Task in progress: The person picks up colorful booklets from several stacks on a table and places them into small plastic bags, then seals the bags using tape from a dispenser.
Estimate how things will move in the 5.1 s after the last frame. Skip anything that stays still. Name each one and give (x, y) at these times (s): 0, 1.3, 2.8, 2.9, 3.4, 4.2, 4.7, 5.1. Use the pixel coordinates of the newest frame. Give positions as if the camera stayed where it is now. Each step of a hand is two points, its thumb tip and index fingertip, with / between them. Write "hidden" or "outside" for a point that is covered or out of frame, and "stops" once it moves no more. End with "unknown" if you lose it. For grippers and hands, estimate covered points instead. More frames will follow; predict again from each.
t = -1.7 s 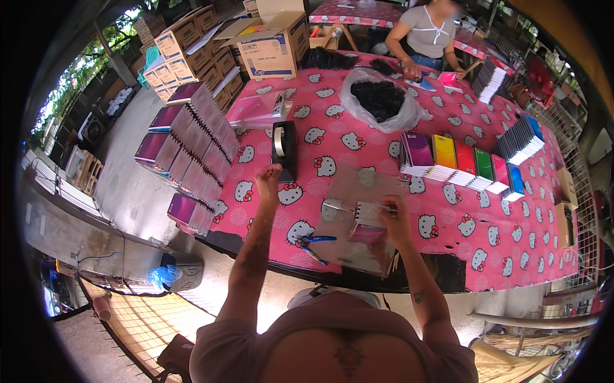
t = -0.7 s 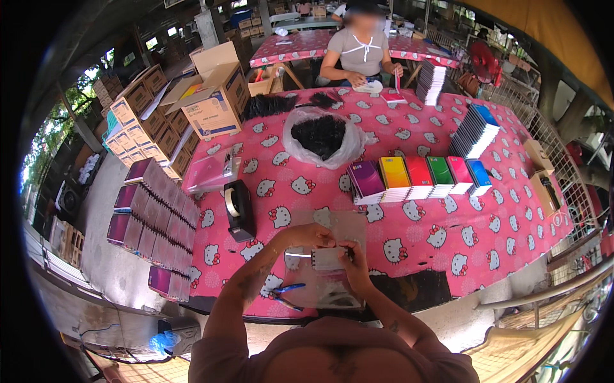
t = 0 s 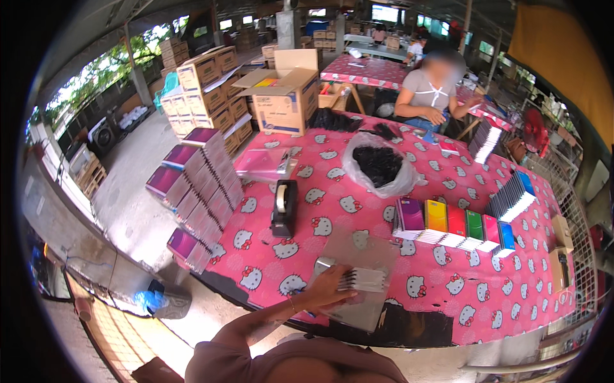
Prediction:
green booklet: (474, 225) (474, 225) (499, 228) (503, 251) (513, 289) stops
yellow booklet: (436, 215) (436, 215) (462, 218) (475, 224) (510, 284) stops
yellow booklet: hidden hidden hidden hidden (443, 217) (450, 217) (466, 304) (470, 308)
red booklet: (456, 220) (456, 220) (456, 220) (456, 220) (456, 220) (473, 209) (497, 287) (513, 286)
left hand: (353, 295)/(350, 268) (265, 225)/(253, 213) (442, 231)/(447, 219) (443, 237)/(446, 226) (465, 255)/(465, 247) (442, 209)/(439, 206) (447, 309)/(458, 303) (452, 243)/(457, 226)
right hand: (353, 328)/(348, 324) (372, 359)/(375, 358) (473, 251)/(474, 240) (471, 276)/(470, 266) (480, 252)/(489, 234) (432, 235)/(434, 222) (464, 288)/(462, 280) (507, 256)/(509, 247)

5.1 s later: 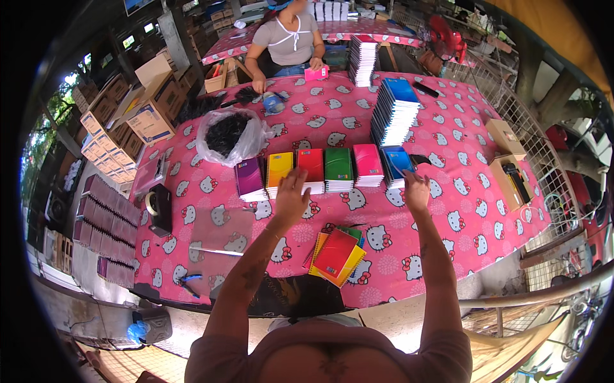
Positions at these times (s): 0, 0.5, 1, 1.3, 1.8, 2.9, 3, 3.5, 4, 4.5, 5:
blue booklet: (398, 163) (370, 228) (374, 243) (347, 241) (343, 252) (328, 277) hidden hidden hidden hidden hidden
purple booklet: (249, 176) (249, 174) (351, 248) hidden hidden (345, 255) (338, 255) (295, 273) hidden hidden hidden
stack of assorted spiral booklets: hidden hidden hidden hidden hidden (343, 258) (338, 256) (298, 274) (243, 272) (230, 270) (235, 271)
left hand: (308, 191)/(305, 171) (253, 197)/(254, 181) (351, 272)/(357, 254) (346, 260)/(342, 237) (346, 246)/(346, 230) (324, 266)/(328, 250) (323, 249)/(323, 234) (264, 284)/(266, 264) (228, 291)/(218, 267) (227, 287)/(217, 256) (234, 288)/(220, 259)
right hand: (410, 183)/(409, 172) (387, 255)/(384, 238) (396, 248)/(391, 235) (362, 246)/(360, 238) (353, 262)/(356, 243) (374, 265)/(374, 260) (363, 257)/(361, 255) (301, 271)/(298, 264) (254, 276)/(261, 257) (228, 290)/(238, 253) (227, 289)/(233, 257)

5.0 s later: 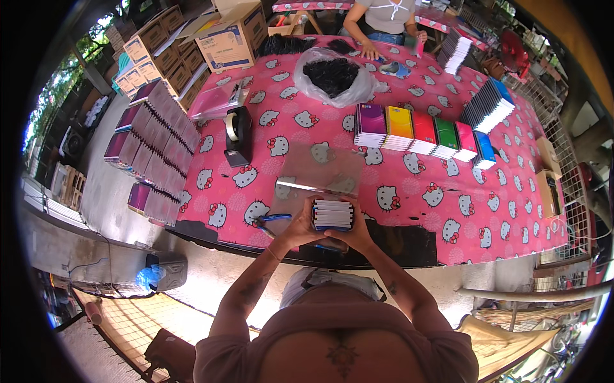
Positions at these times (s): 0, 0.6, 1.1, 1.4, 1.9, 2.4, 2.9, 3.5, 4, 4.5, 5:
stack of assorted spiral booklets: (333, 215) (336, 218) (322, 185) stops
clear plastic bag: (316, 189) (316, 189) (316, 189) (316, 189) (319, 205) (306, 210) (309, 202) (315, 200) (312, 196) (311, 195) (314, 187)
blue-handled pliers: (268, 223) (268, 223) (268, 223) (268, 223) (268, 223) (251, 196) (244, 201) (244, 201) (244, 201) (259, 203) (274, 219)
left hand: (332, 234)/(322, 199) (344, 236)/(337, 198) (312, 171)/(302, 182) (310, 170)/(296, 183) (291, 212)/(291, 206) (252, 203)/(253, 197) (282, 201)/(283, 192) (285, 184)/(289, 189) (282, 184)/(283, 183) (266, 216)/(267, 210) (317, 148)/(317, 147)
right hand: (325, 234)/(342, 198) (327, 235)/(339, 202) (343, 216)/(349, 183) (342, 191)/(343, 187) (360, 201)/(359, 198) (326, 230)/(325, 224) (329, 212)/(328, 206) (333, 217)/(333, 206) (301, 218)/(307, 197) (306, 211)/(310, 190) (311, 211)/(309, 190)

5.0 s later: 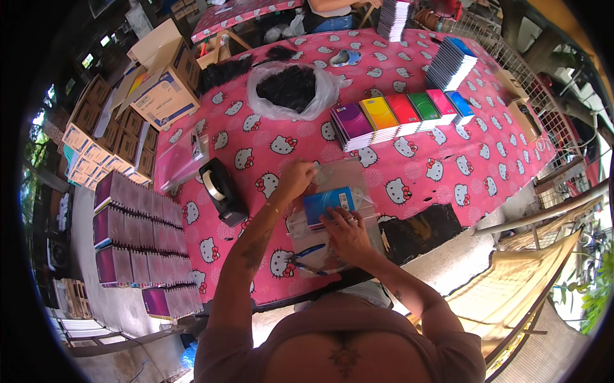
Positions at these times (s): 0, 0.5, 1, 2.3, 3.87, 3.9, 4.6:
stack of assorted spiral booklets: (328, 208) (329, 206) (332, 206) (330, 207) (337, 209) (336, 210) (341, 216)
clear plastic bag: (329, 213) (332, 200) (333, 210) (328, 209) (337, 208) (336, 208) (340, 219)
left hand: (312, 171)/(312, 170) (319, 173)/(319, 170) (328, 207)/(328, 202) (231, 219)/(232, 218) (339, 219)/(315, 195) (338, 216)/(314, 195) (221, 209)/(223, 211)
right hand: (335, 236)/(325, 218) (335, 234)/(326, 217) (328, 236)/(323, 219) (345, 223)/(341, 208) (357, 208)/(346, 177) (353, 209)/(345, 177) (333, 228)/(330, 209)

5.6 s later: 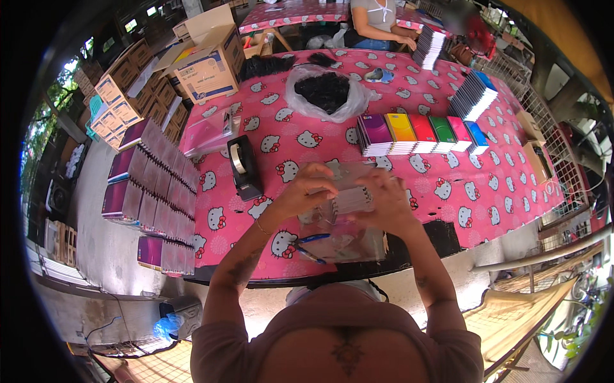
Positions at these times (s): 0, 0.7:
left hand: (331, 198)/(336, 192) (339, 189)/(336, 172)
right hand: (354, 215)/(359, 187) (361, 191)/(358, 180)

